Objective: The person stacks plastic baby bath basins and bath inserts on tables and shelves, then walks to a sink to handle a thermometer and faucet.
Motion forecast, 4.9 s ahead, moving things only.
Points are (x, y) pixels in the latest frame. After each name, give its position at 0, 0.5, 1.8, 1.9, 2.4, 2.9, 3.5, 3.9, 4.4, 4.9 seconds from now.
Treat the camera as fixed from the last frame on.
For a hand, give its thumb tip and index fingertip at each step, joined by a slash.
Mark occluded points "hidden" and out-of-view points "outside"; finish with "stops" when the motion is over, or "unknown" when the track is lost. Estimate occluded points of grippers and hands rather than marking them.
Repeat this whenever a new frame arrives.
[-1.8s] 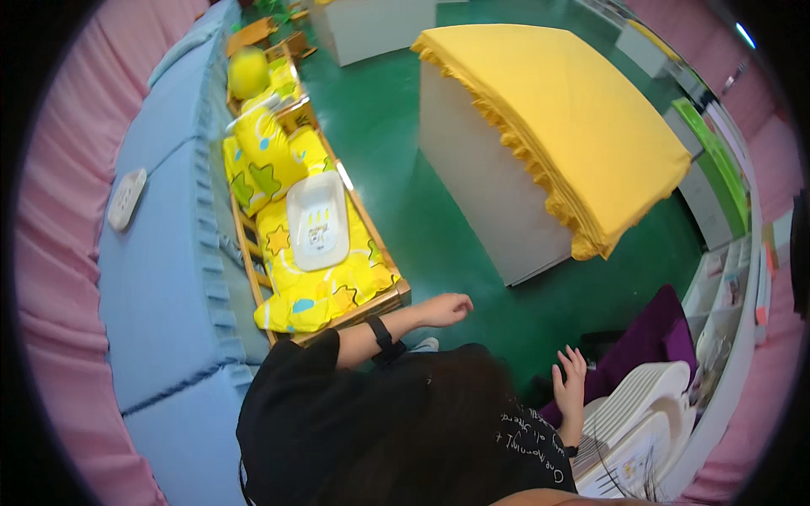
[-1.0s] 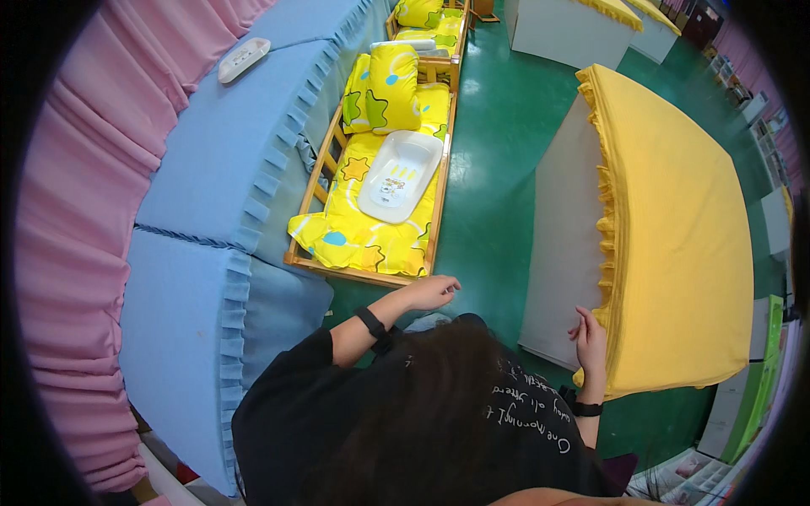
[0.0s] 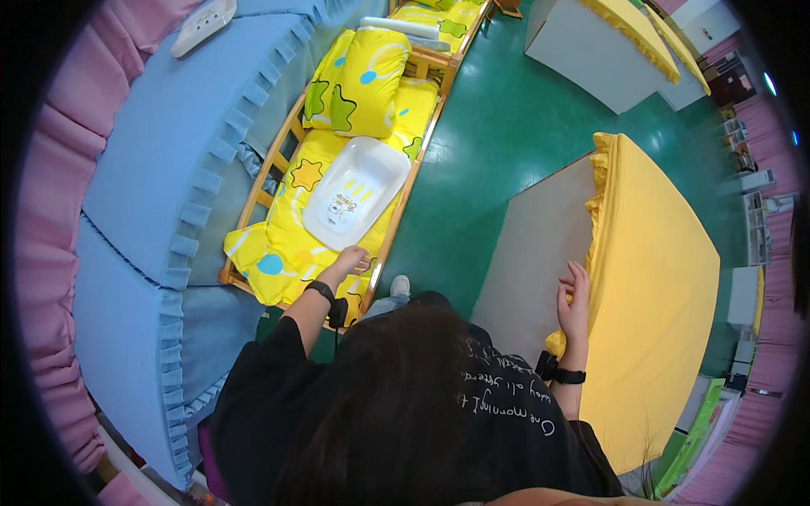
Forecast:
white baby bath insert with bear print: (356, 194) (356, 194) (359, 197) (352, 193) (322, 183) (279, 238) (319, 388) (365, 387) (404, 437) (407, 498)
left hand: (367, 253)/(368, 255) (360, 230)/(361, 234) (356, 229)/(362, 229) (345, 225)/(352, 225) (309, 198)/(314, 199) (297, 295)/(294, 291) (368, 411)/(362, 411) (411, 411)/(403, 410) (477, 422)/(463, 427) (462, 489)/(453, 490)
right hand: (564, 289)/(570, 264) (588, 200)/(600, 179) (533, 209)/(530, 197) (527, 209)/(523, 199) (512, 188)/(509, 183) (453, 162)/(448, 158) (417, 212)/(409, 213) (384, 218)/(360, 218) (350, 314)/(347, 307) (334, 426)/(332, 409)

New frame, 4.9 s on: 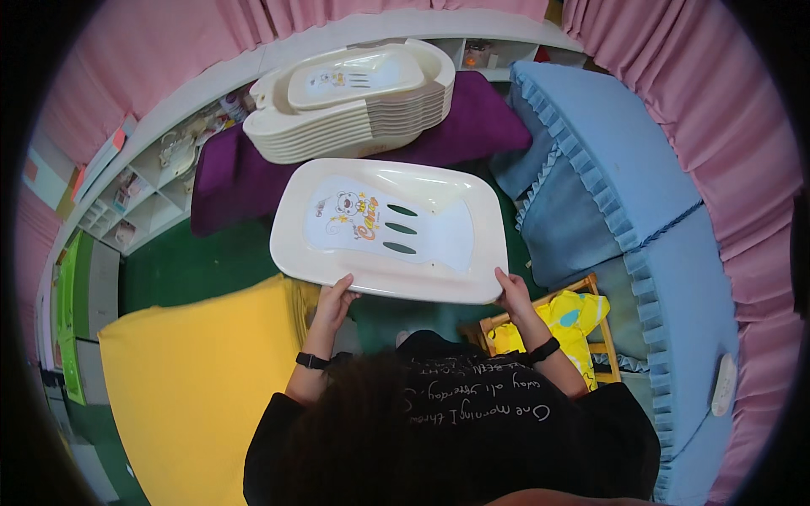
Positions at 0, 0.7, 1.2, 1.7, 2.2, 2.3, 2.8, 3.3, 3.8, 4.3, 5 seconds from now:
white baby bath insert with bear print: (390, 230) (361, 111) (348, 81) (354, 88) (353, 83) (354, 81) (353, 82) (354, 81) (365, 72) (365, 72) hidden
left hand: (350, 275)/(352, 266) (334, 141)/(336, 138) (330, 95)/(333, 97) (319, 87)/(330, 92) (301, 114)/(290, 115) (301, 113)/(288, 112) (291, 116)/(279, 114) (296, 119)/(281, 118) (351, 79)/(355, 70) (483, 110)/(493, 106) (586, 168)/(594, 170)
right hand: (496, 269)/(495, 275) (460, 122)/(463, 131) (432, 76)/(432, 84) (426, 67)/(425, 73) (427, 77)/(435, 78) (424, 83)/(431, 82) (415, 88)/(421, 76) (417, 90)/(425, 77) (458, 108)/(466, 104) (555, 225)/(560, 226) (629, 279)/(629, 281)

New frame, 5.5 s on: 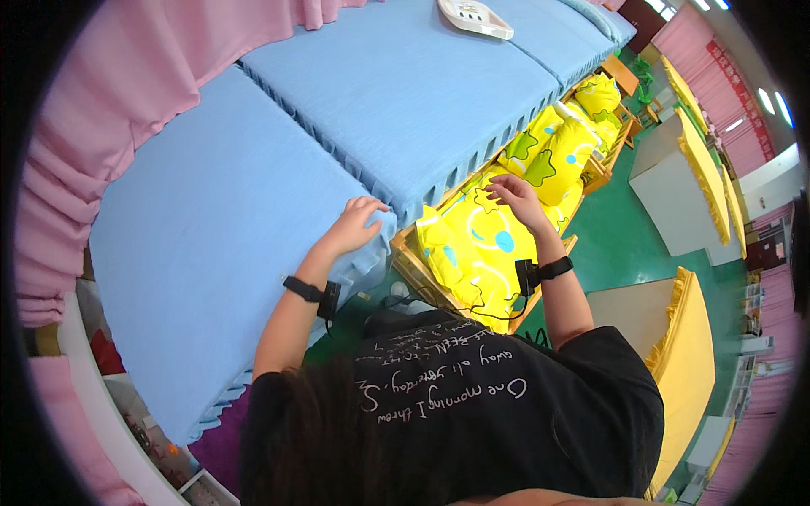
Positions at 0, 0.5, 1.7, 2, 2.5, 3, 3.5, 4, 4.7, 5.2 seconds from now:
white baby bath insert with bear print: (475, 16) (475, 16) (475, 16) (475, 16) (472, 21) (473, 35) (439, 100) (244, 259) (230, 288) (211, 345)
left hand: (379, 222)/(384, 210) (404, 102)/(405, 98) (412, 117)/(418, 103) (415, 116)/(421, 102) (410, 115)/(416, 102) (412, 113)/(416, 100) (380, 115)/(373, 121) (206, 382)/(199, 353) (276, 396)/(262, 403) (268, 396)/(250, 401)
right hand: (497, 187)/(490, 182) (523, 77)/(517, 75) (467, 35)/(465, 36) (474, 37)/(480, 35) (481, 36)/(474, 38) (514, 60)/(508, 59) (529, 145)/(514, 143) (377, 151)/(350, 165) (213, 109)/(219, 139) (177, 179)/(182, 197)

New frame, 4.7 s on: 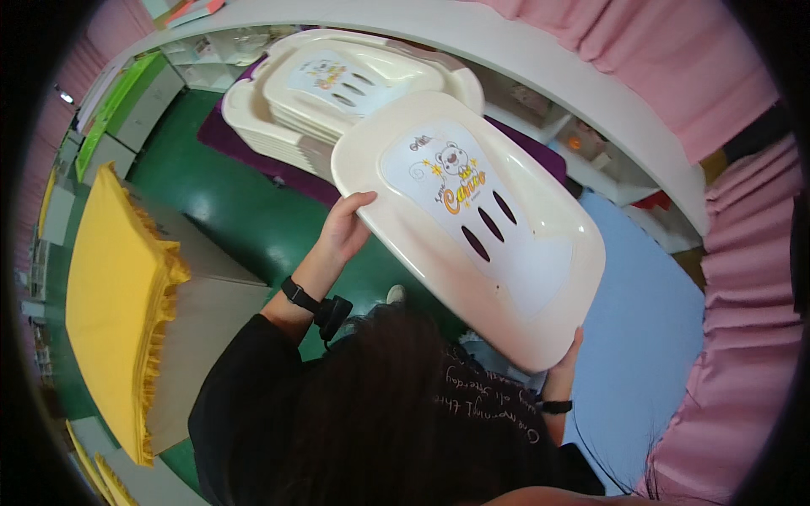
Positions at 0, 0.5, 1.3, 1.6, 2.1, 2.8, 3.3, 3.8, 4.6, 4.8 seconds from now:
white baby bath insert with bear print: (475, 225) (472, 176) (445, 149) (437, 152) (442, 160) (503, 146) (503, 146) (503, 146) hidden hidden
left hand: (371, 194)/(383, 181) (387, 185)/(401, 171) (383, 171)/(379, 178) (384, 173)/(376, 183) (384, 178)/(380, 190) (223, 296)/(225, 292) (211, 273)/(214, 269) (185, 213)/(188, 210) (145, 197)/(147, 195) (143, 188)/(144, 186)
right hand: (579, 325)/(559, 311) (566, 261)/(558, 254) (533, 210)/(532, 212) (525, 219)/(535, 210) (523, 220)/(530, 218) (380, 176)/(377, 172) (266, 153)/(265, 151) (253, 126)/(253, 124) (179, 125)/(179, 124) (172, 114)/(173, 114)

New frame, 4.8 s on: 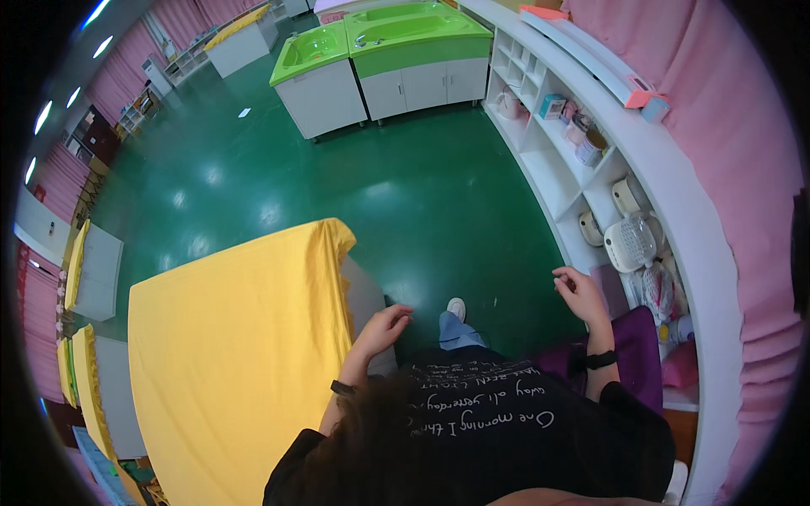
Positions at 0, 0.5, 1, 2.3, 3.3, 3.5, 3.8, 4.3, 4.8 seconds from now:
green frog shower head: hidden (378, 41) (378, 41) (378, 41) (378, 41) (416, 45) (419, 52) (417, 46) (397, 15)
left hand: (407, 317)/(411, 310) (393, 204)/(396, 199) (356, 146)/(358, 145) (360, 73)/(364, 72) (380, 41)/(382, 42) (381, 38)/(383, 39) (376, 42)/(378, 43) (376, 42)/(377, 43) (367, 48)/(369, 49)
right hand: (557, 281)/(556, 275) (522, 178)/(520, 174) (467, 115)/(467, 113) (427, 48)/(429, 49) (422, 36)/(424, 38) (417, 49)/(421, 51) (418, 61)/(422, 63) (420, 58)/(421, 60) (403, 29)/(406, 32)

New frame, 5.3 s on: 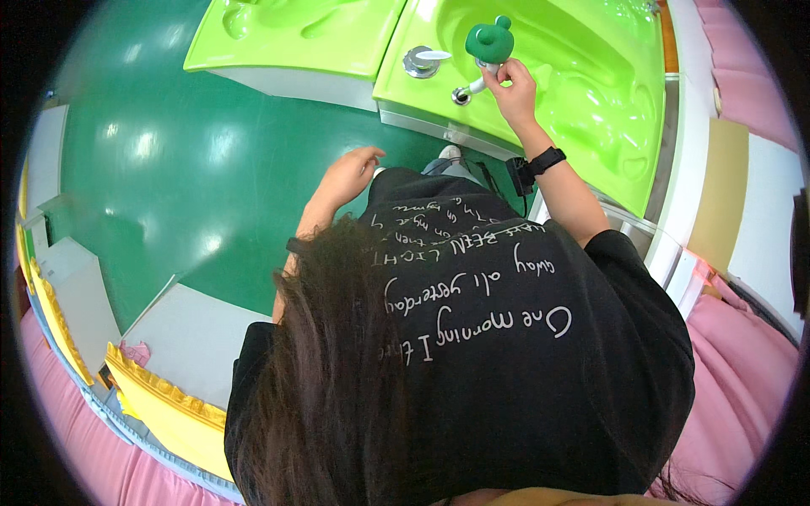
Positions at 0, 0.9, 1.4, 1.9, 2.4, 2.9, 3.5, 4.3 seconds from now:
green frog shower head: (489, 46) (458, 53) (452, 48) stops
left hand: (373, 163)/(380, 154) (352, 173)/(358, 164) (302, 184)/(305, 175) (243, 245)/(243, 236) (194, 236)/(196, 228) (132, 188)/(135, 183) (116, 103)/(121, 98) outside
right hand: (485, 72)/(506, 81) (456, 80)/(473, 84) (438, 106)/(443, 107) (314, 128)/(320, 124) (182, 130)/(189, 126) (148, 64)/(153, 63) (177, 6)/(182, 6) outside

